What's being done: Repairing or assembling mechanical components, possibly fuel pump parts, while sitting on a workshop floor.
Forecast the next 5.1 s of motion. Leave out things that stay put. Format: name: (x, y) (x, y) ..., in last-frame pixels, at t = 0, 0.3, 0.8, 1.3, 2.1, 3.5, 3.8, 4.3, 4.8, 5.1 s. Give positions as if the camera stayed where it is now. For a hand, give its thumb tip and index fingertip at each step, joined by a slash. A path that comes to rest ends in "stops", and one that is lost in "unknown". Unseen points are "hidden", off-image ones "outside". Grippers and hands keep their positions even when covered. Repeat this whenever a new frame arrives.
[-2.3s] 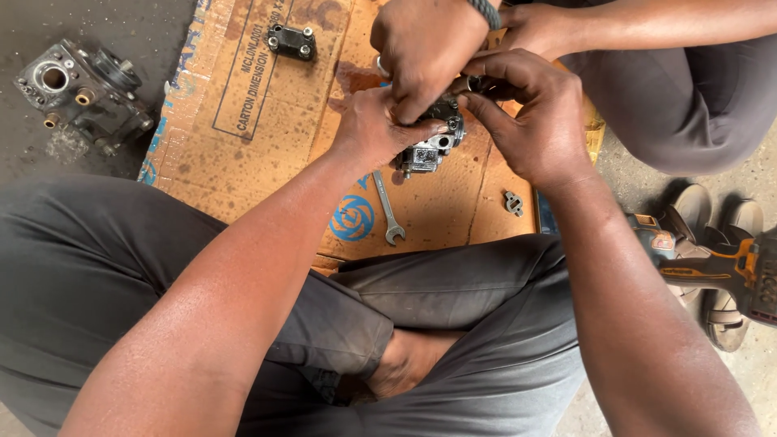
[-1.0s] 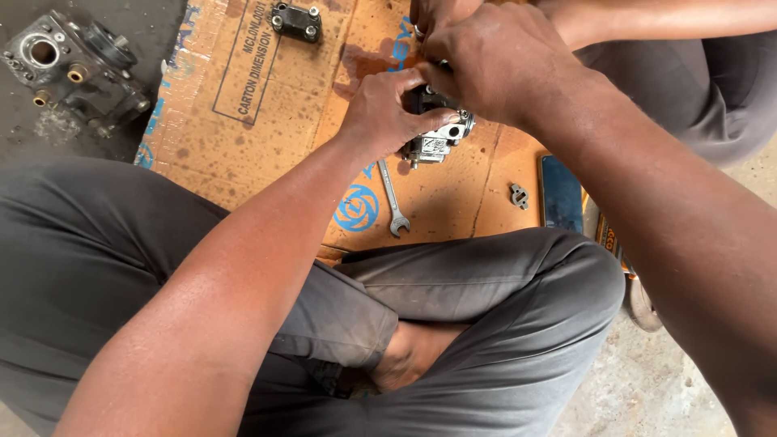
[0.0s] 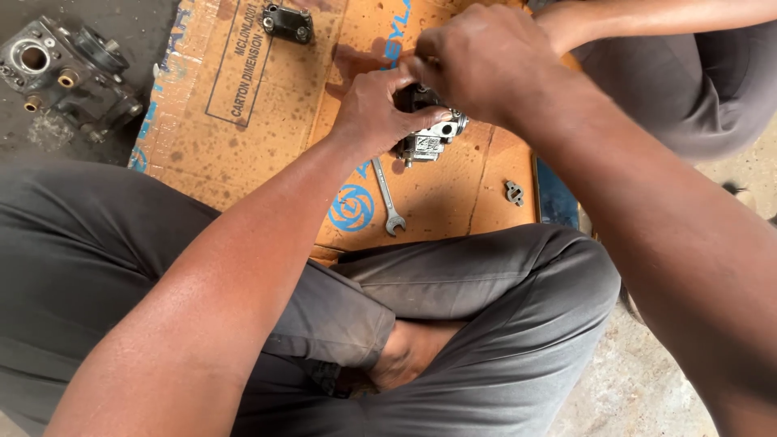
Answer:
steel socket bit: (442, 66) (442, 66) (443, 74) (475, 76) hidden (467, 64) (471, 69) (470, 63) (437, 83) (431, 88)
left hand: (444, 121)/(427, 92) (447, 122)/(438, 100) (448, 119)/(429, 74) (445, 119)/(436, 85) (478, 103)/(463, 88) (379, 167)/(355, 135) (378, 167)/(353, 139) (382, 168)/(355, 136) (403, 113)/(408, 96) (401, 112)/(405, 97)
right hand: (420, 67)/(445, 68) (420, 67)/(440, 62) (435, 90)/(443, 69) (479, 92)/(470, 66) (450, 56)/(483, 43) (457, 84)/(456, 57) (460, 86)/(464, 67) (454, 74)/(476, 74) (444, 95)/(432, 76) (433, 106)/(420, 90)

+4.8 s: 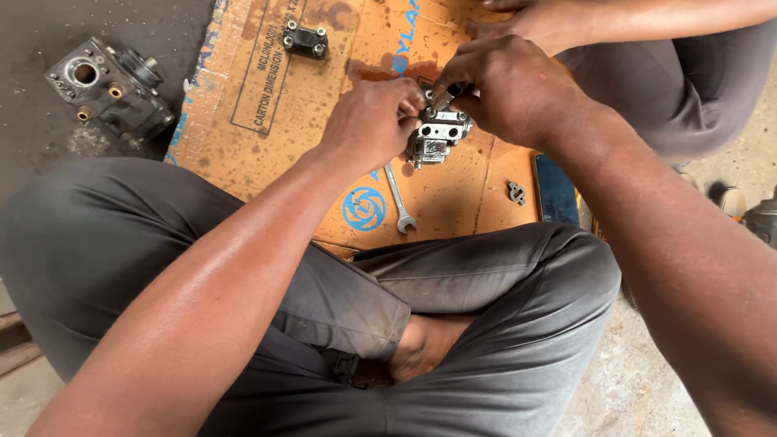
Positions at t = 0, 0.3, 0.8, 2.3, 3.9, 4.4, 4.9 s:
fuel pump assembly with bolted black cover: (438, 129) (435, 134) (429, 134) (430, 134) (469, 139) stops
steel socket bit: (447, 95) (442, 99) hidden (439, 97) (474, 216) (485, 296) (518, 316)
orange and grey cordless impact wrench: (761, 222) (761, 222) (761, 222) (761, 222) (667, 374) (633, 393) (633, 403)
left hand: (414, 124)/(418, 108) (412, 123)/(416, 109) (411, 118)/(413, 93) (400, 110)/(403, 85) (477, 228)/(493, 208) (486, 312)/(501, 284) (510, 327)/(536, 295)
right hand: (454, 106)/(442, 88) (444, 115)/(431, 101) (418, 101)/(421, 88) (427, 115)/(425, 99) (696, 358)/(686, 358) (564, 409)/(555, 367) (552, 416)/(537, 381)

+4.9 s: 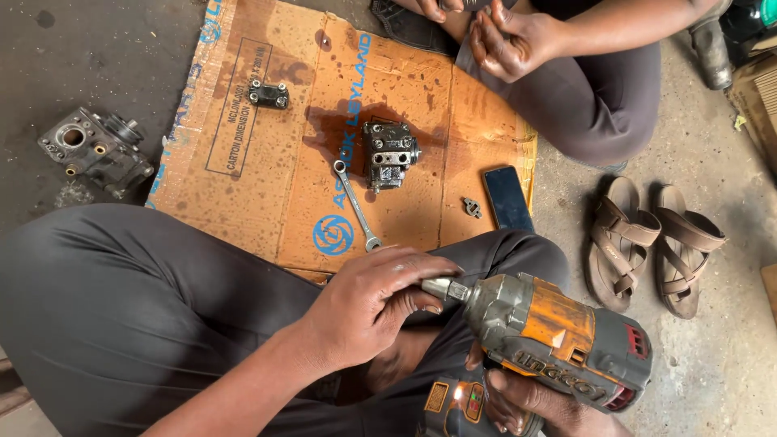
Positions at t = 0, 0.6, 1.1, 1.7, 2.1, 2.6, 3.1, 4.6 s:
steel socket bit: (438, 288) (428, 273) (442, 279) hidden hidden hidden (398, 126) hidden
orange and grey cordless impact wrench: (546, 352) (529, 330) (537, 337) (491, 113) (473, 101) (472, 98) (470, 104) (428, 107)
left hand: (434, 299)/(450, 267) (438, 288)/(440, 267) (446, 287)/(454, 258) (420, 128)/(432, 87) (404, 124)/(411, 80) (413, 127)/(411, 80) (397, 162)/(392, 128) (367, 135)/(375, 106)
right hand: (492, 383)/(480, 356) (498, 368)/(493, 321) (494, 360)/(510, 313) (460, 150)/(477, 154) (444, 132)/(460, 134) (440, 130)/(458, 131) (445, 137)/(460, 136) (404, 145)/(432, 147)

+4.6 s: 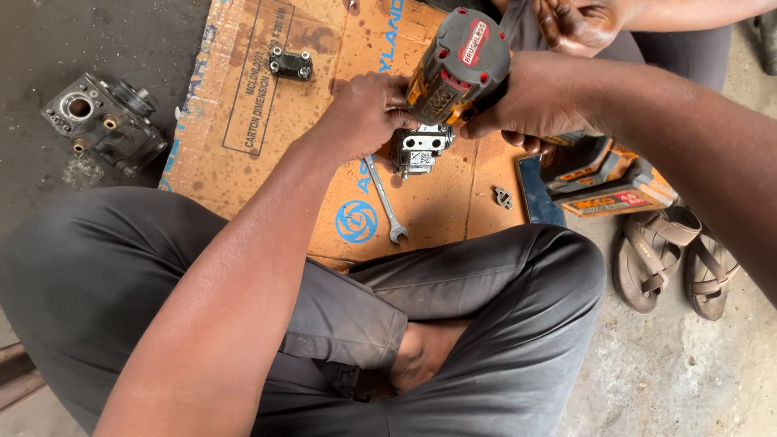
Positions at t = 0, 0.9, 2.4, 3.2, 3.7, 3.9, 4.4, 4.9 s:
orange and grey cordless impact wrench: (500, 103) (500, 102) (548, 97) (541, 101) (537, 102) (537, 105) (551, 115) (537, 118)
left hand: (406, 119)/(416, 87) (419, 160)/(408, 98) (457, 106)/(463, 89) (449, 125)/(452, 91) (435, 155)/(438, 111) (450, 140)/(450, 106) (450, 113)/(455, 103) (448, 125)/(456, 100)
right hand: (456, 139)/(486, 142) (461, 137)/(481, 131) (506, 122)/(526, 123) (501, 128)/(515, 125) (500, 141)/(533, 139) (500, 136)/(530, 138) (508, 141)/(532, 135) (499, 149)/(516, 144)

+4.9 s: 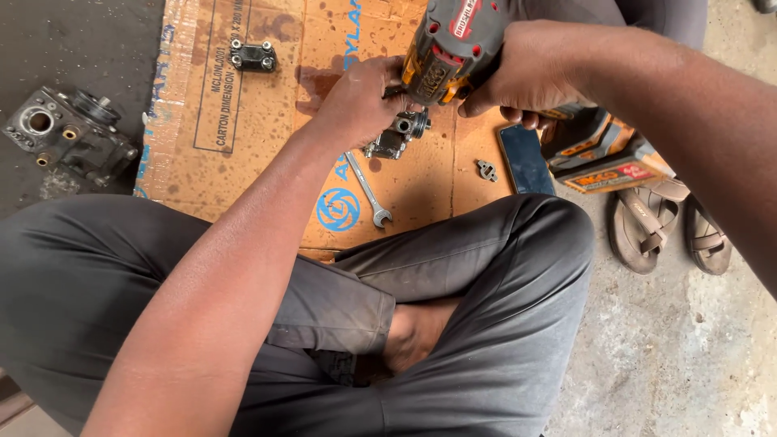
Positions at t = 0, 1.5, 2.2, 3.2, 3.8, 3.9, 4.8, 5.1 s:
fuel pump assembly with bolted black cover: (397, 127) (390, 129) (380, 117) (388, 116) (398, 111) (397, 112) (400, 123) (397, 127)
steel socket bit: hidden hidden hidden (400, 75) (397, 78) (399, 72) (721, 185) (712, 211)
orange and grey cordless impact wrench: (498, 80) (489, 84) (469, 51) (494, 57) (476, 51) (485, 51) (678, 259) (661, 272)
left hand: (414, 99)/(420, 73) (401, 123)/(402, 75) (382, 64)/(394, 33) (395, 130)/(395, 64) (407, 126)/(395, 79) (406, 126)/(395, 79) (395, 166)/(374, 93) (386, 171)/(379, 109)
right hand: (462, 116)/(481, 111) (454, 124)/(487, 123) (433, 85)/(447, 76) (458, 88)/(464, 81) (444, 87)/(470, 80) (447, 80)/(473, 81) (663, 244)/(669, 240) (649, 258)/(652, 257)

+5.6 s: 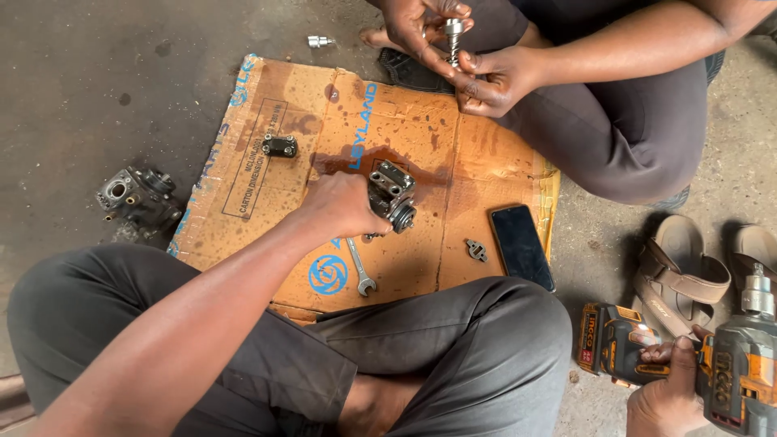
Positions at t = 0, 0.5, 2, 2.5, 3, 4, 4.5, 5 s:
fuel pump assembly with bolted black cover: (390, 195) (407, 188) (467, 176) stops
steel socket bit: (756, 293) (760, 296) (763, 277) hidden hidden hidden hidden hidden
orange and grey cordless impact wrench: (704, 367) (716, 370) (721, 344) (678, 345) (623, 346) stops
grey pump housing with open bore: (140, 203) (140, 203) (140, 203) (140, 203) (156, 199) (296, 176) (357, 184) (359, 183)
silver combination spanner: (356, 257) (356, 257) (356, 257) (356, 257) (356, 257) (286, 307) (287, 295) (287, 295)
left hand: (388, 232)/(356, 212) (431, 160)/(389, 159) (347, 195)/(340, 186) (266, 155)/(270, 126) (160, 224)/(153, 167) (291, 186)/(282, 161) (340, 216)/(348, 145) (291, 163)/(296, 141)
right hand: (679, 344)/(690, 337) (682, 345)/(698, 339) (682, 326)/(694, 319) unknown

